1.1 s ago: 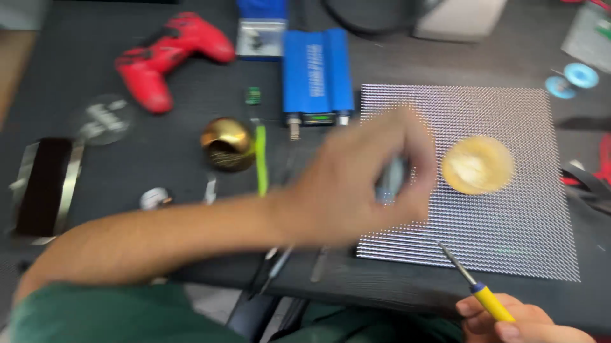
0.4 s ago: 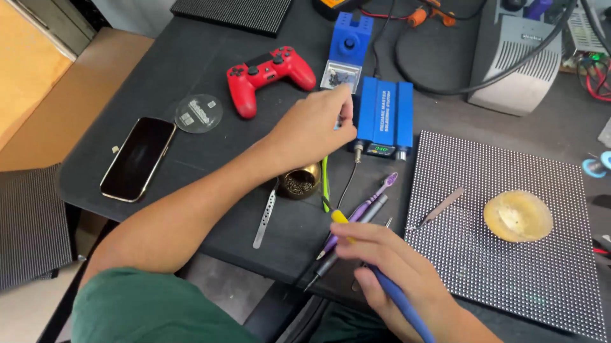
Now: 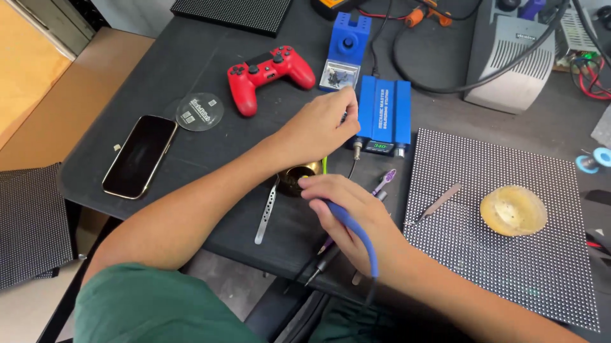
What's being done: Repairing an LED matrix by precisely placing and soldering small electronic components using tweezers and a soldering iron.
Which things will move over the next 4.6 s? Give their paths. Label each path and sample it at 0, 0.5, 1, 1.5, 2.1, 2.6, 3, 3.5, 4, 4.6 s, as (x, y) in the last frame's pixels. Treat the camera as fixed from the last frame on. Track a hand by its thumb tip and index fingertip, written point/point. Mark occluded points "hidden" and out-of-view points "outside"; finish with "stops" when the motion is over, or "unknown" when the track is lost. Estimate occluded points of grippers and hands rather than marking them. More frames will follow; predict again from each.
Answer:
yellow and blue soldering iron: (315, 191) (316, 196) (315, 196) (403, 225) outside (544, 339) outside stops
blue spool of solder wire: hidden hidden hidden hidden (526, 229) (478, 235) (464, 233) (463, 230) stops
left hand: (353, 118)/(348, 119) (349, 121)/(345, 122) (349, 121)/(345, 122) (359, 119)/(354, 120) (546, 238)/(540, 236) (495, 244)/(494, 239) (484, 242)/(482, 237) (480, 238)/(479, 233) stops
right hand: (317, 208)/(303, 199) (311, 205)/(297, 199) (305, 207)/(293, 198) (427, 253)/(391, 241) outside outside outside (504, 326)/(507, 334) (503, 323)/(505, 334) (508, 317)/(506, 329)

